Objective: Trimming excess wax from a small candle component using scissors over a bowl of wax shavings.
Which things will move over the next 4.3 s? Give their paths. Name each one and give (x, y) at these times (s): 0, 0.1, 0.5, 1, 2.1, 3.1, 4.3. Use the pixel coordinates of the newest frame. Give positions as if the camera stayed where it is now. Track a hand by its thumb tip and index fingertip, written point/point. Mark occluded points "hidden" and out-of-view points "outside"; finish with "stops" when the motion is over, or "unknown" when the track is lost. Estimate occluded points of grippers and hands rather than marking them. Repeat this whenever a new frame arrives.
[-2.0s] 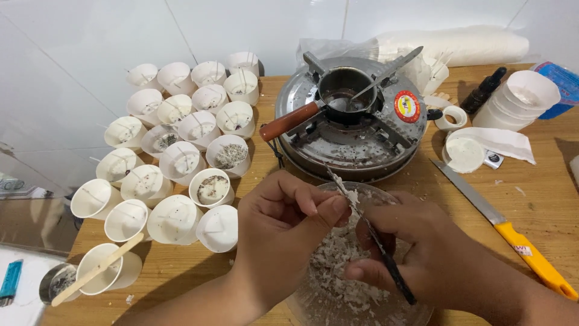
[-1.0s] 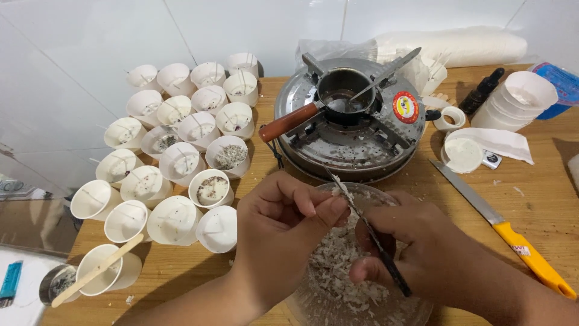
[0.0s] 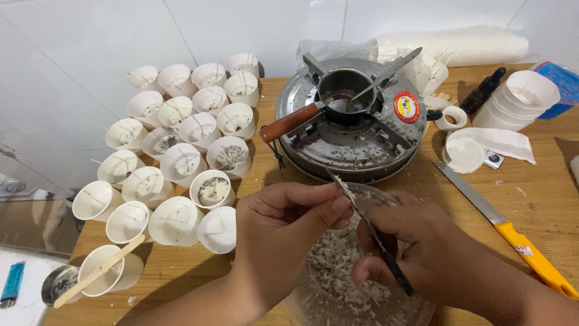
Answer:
black-handled scissors: (366, 221) (366, 221) (367, 223) (367, 224) (417, 236) (434, 265) (475, 270)
left hand: (340, 205)/(334, 195) (341, 206)/(333, 196) (339, 206)/(335, 196) (341, 207)/(333, 201) (333, 262)/(341, 247) (339, 280)/(363, 220) (339, 254)/(365, 212)
right hand: (352, 274)/(381, 256) (352, 274)/(381, 256) (360, 279)/(384, 259) (360, 282)/(380, 261) (414, 288)/(466, 257) (426, 321)/(445, 262) outside/(438, 304)

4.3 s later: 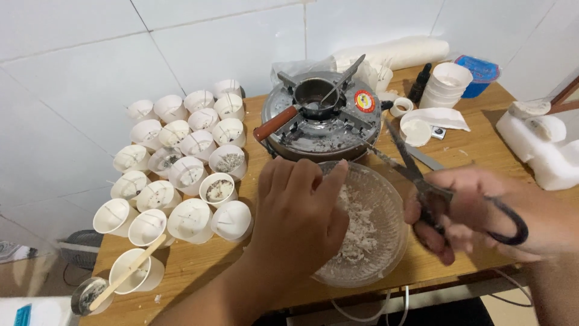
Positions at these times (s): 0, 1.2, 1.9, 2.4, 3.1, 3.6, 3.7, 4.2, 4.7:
black-handled scissors: (422, 186) (415, 211) (400, 213) (397, 224) (397, 204) (392, 214) (394, 217) (408, 216) (407, 216)
left hand: (331, 201)/(344, 165) (333, 208)/(339, 178) (380, 238)/(390, 184) (387, 259)/(370, 184) (392, 302)/(404, 183) (389, 283)/(376, 171) (387, 277)/(371, 161) (385, 315)/(395, 179) (389, 287)/(371, 176)
right hand: (459, 200)/(408, 225) (466, 185)/(428, 247) (424, 179)/(383, 221) (421, 193)/(391, 243) (390, 208)/(390, 244) (386, 229)/(392, 253) (387, 231)/(394, 255) (398, 233)/(408, 256) (408, 224)/(409, 262)

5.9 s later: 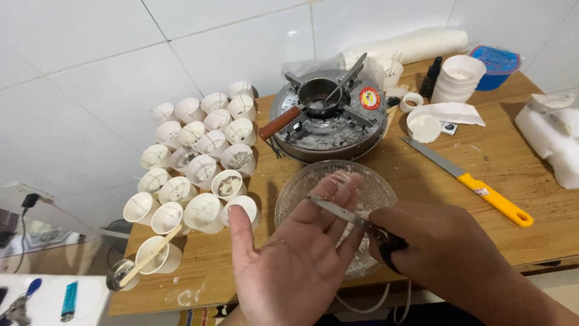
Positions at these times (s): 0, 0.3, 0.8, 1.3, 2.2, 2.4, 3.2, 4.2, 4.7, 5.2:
black-handled scissors: (366, 225) (373, 216) (376, 200) (373, 206) (357, 232) (353, 243) (371, 222) (363, 255) (367, 248) (386, 223)
left hand: (234, 204)/(335, 177) (236, 215)/(337, 190) (214, 224)/(317, 184) (223, 265)/(329, 198) (217, 212)/(321, 179) (221, 209)/(333, 185) (197, 243)/(295, 175) (295, 226)/(278, 180) outside/(292, 229) outside/(307, 229)
right hand: (379, 240)/(380, 232) (384, 232)/(391, 228) (372, 219)/(383, 216) (359, 224)/(379, 225) (363, 249)/(374, 249) (381, 259)/(372, 249) (376, 238)/(378, 235) (362, 268)/(372, 269) (366, 268)/(377, 277) (376, 246)/(383, 247)

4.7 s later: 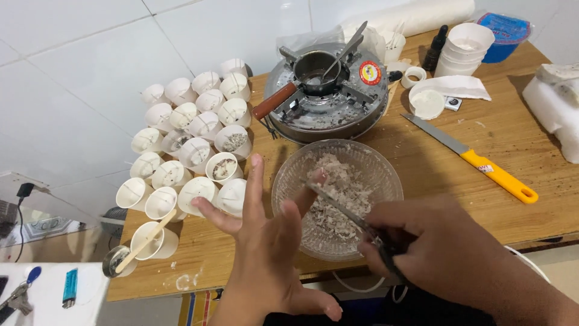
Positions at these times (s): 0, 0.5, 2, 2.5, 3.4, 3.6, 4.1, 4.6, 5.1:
black-handled scissors: (366, 227) (386, 201) (370, 212) (360, 214) (360, 210) (376, 188) (384, 176) (347, 254) (359, 214)
left hand: (338, 321)/(286, 207) (340, 316)/(302, 206) (196, 259)/(257, 145) (178, 229)/(266, 136) (201, 181)/(306, 152) (200, 187)/(303, 146) (194, 258)/(284, 143) (156, 209)/(250, 112) (182, 198)/(269, 109)
right hand: (366, 247)/(377, 255) (376, 225)/(383, 226) (371, 227)/(375, 226) (364, 231)/(373, 234) (371, 221)/(374, 216) (371, 200)/(386, 204) (382, 199)/(405, 199) (360, 273)/(369, 276) (365, 226)/(373, 230)

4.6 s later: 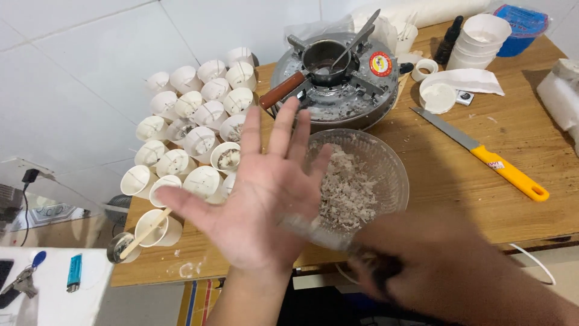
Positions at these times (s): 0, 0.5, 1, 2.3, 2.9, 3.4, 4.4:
black-handled scissors: (353, 248) (367, 208) (380, 178) (406, 154) (368, 212) (358, 230) (375, 214)
left hand: (160, 197)/(257, 100) (187, 187)/(278, 98) (185, 219)/(301, 107) (171, 220)/(294, 121) (209, 166)/(251, 118) (353, 217)/(258, 170) (253, 211)/(158, 171)
right hand: (366, 267)/(375, 270) (372, 220)/(381, 224) (376, 194)/(388, 190) (395, 175)/(411, 173) (370, 231)/(365, 227) (369, 253)/(366, 254) (378, 241)/(378, 244)

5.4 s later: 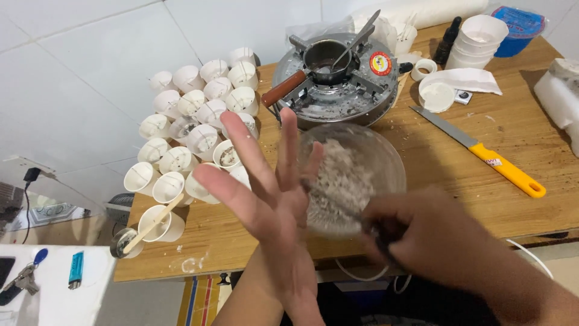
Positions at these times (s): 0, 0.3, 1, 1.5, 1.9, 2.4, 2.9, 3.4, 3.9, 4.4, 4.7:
black-handled scissors: (365, 223) (364, 229) (373, 211) (384, 205) (393, 190) (385, 200) (404, 183) (383, 212) (381, 191) (372, 209) (373, 214)
left hand: (281, 203)/(193, 169) (211, 183)/(205, 126) (333, 167)/(180, 260) (326, 155)/(183, 243) (324, 162)/(164, 159) (324, 167)/(155, 154) (279, 179)/(173, 104) (340, 165)/(233, 102) (334, 152)/(232, 99) (375, 204)/(263, 94) (337, 152)/(230, 90)
right hand: (369, 243)/(368, 241) (368, 253)/(387, 253) (365, 236)/(376, 240) (376, 229)/(381, 233) (383, 214)/(387, 219) (377, 221)/(381, 225) (396, 208)/(404, 216) (372, 235)/(382, 241) (374, 216)/(382, 222) (362, 230)/(374, 238) (369, 241)/(380, 246)

